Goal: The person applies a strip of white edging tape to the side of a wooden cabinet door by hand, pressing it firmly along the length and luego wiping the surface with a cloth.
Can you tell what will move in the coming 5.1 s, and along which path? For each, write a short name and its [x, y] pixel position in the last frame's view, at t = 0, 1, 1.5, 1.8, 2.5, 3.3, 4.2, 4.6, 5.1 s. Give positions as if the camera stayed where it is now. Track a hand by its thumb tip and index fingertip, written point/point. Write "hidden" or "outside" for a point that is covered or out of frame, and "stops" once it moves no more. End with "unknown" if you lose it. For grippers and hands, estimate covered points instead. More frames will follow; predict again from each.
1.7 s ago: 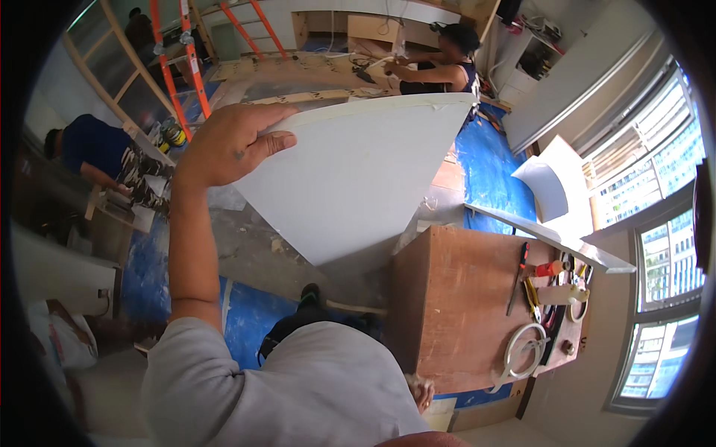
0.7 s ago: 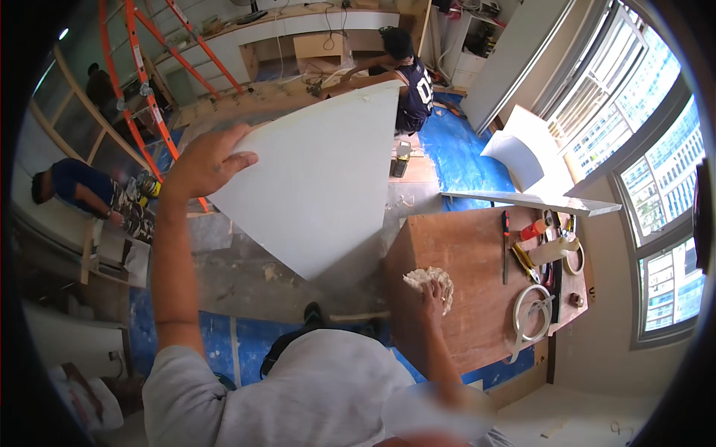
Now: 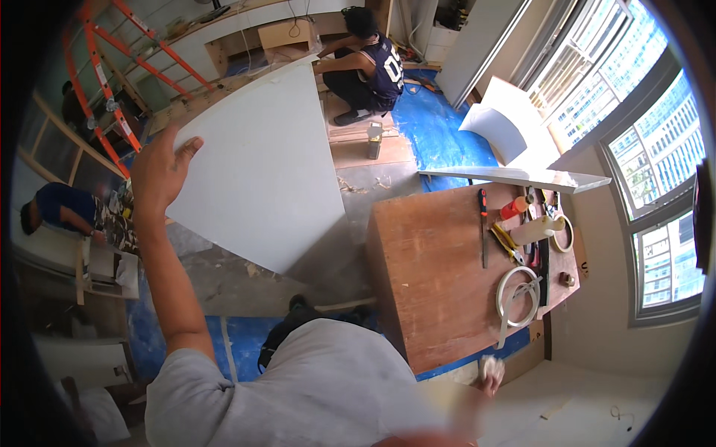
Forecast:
white cabinet door panel: [263, 168] [265, 186] [269, 189] [266, 190] [248, 225] [198, 251] [230, 226] [242, 229] [198, 236]
crumpled beige cloth: [492, 368] [449, 237] stops
left hand: [201, 139]/[177, 137] [205, 164]/[172, 170] [204, 162]/[175, 162] [207, 167]/[175, 173] [198, 202]/[184, 172] [174, 234]/[168, 221] [182, 236]/[173, 224] [181, 261]/[172, 242] [179, 255]/[164, 243]
right hand: [481, 377]/[488, 372] [452, 259]/[459, 249] [424, 278]/[427, 267] [401, 285]/[403, 279] [397, 221]/[391, 209] [199, 216]/[194, 194] [289, 169]/[283, 142] [349, 151]/[339, 131] [221, 220]/[235, 171]

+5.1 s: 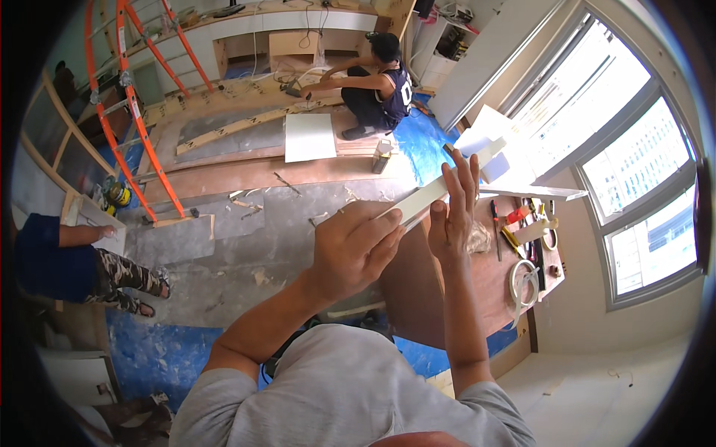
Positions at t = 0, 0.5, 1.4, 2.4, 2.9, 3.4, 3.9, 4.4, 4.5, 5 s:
right hand: [436, 199]/[443, 163] [440, 185]/[436, 164] [437, 186]/[436, 166] [438, 190]/[441, 167] [439, 190]/[442, 166] [437, 194]/[441, 165] [440, 176]/[441, 167] [439, 180]/[445, 170] [443, 178]/[447, 169] [572, 339]/[603, 241]

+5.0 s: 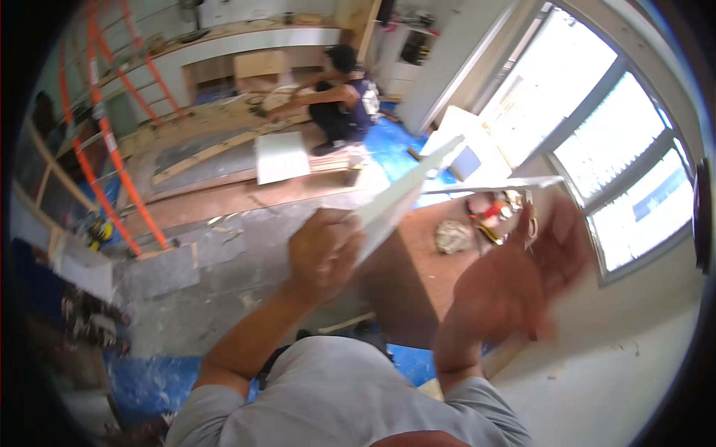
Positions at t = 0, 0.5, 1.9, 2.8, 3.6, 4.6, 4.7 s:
white cabinet door panel: [389, 210] [391, 209] [385, 206] [392, 202] [373, 204] stops
left hand: [357, 233]/[354, 223] [358, 232]/[354, 218] [343, 227]/[341, 211] [309, 184]/[296, 204] [287, 181]/[279, 212] [273, 179]/[269, 204] [273, 181]/[269, 206]
right hand: [549, 320]/[568, 221] outside/[622, 425] [387, 325]/[384, 327] [444, 249]/[450, 240] [440, 248]/[442, 241] stops

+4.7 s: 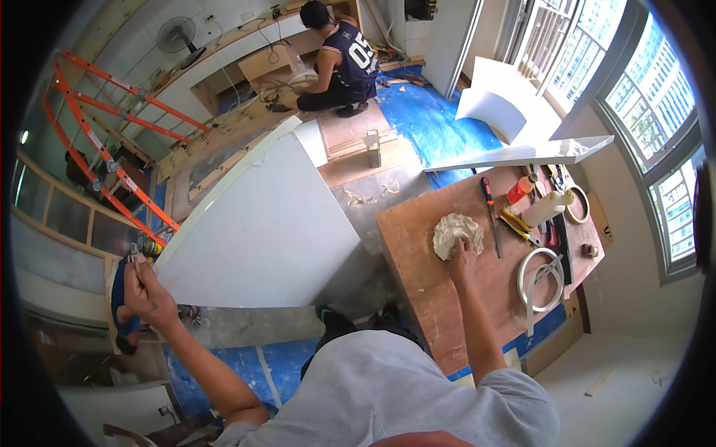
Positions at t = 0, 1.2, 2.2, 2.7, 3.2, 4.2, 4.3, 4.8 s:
white cabinet door panel: [277, 235] [261, 223] [265, 230] [250, 243] [256, 240] [285, 238] [285, 242] [287, 247]
left hand: [138, 257]/[148, 271] [138, 259]/[150, 274] [148, 257]/[152, 275] [172, 262]/[159, 264] [209, 230]/[183, 198] [249, 169]/[239, 151] [269, 182]/[248, 152] [270, 187]/[240, 137]
right hand: [452, 253]/[458, 236] [451, 233]/[447, 228] [430, 246]/[428, 250] [275, 145]/[305, 92] [264, 164]/[298, 91] [261, 159]/[277, 117] [268, 153]/[286, 113] [265, 153]/[282, 113]

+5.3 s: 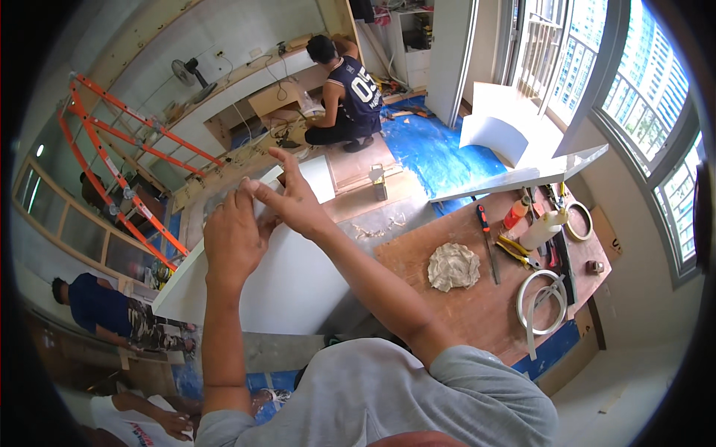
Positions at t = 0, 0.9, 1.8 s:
white cabinet door panel: [285, 274] [250, 278] [267, 271]
left hand: [268, 217]/[245, 185] [306, 203]/[301, 199] [272, 208]/[268, 208]
right hand: [253, 183]/[272, 151] [302, 163]/[320, 150] [305, 147]/[319, 124]

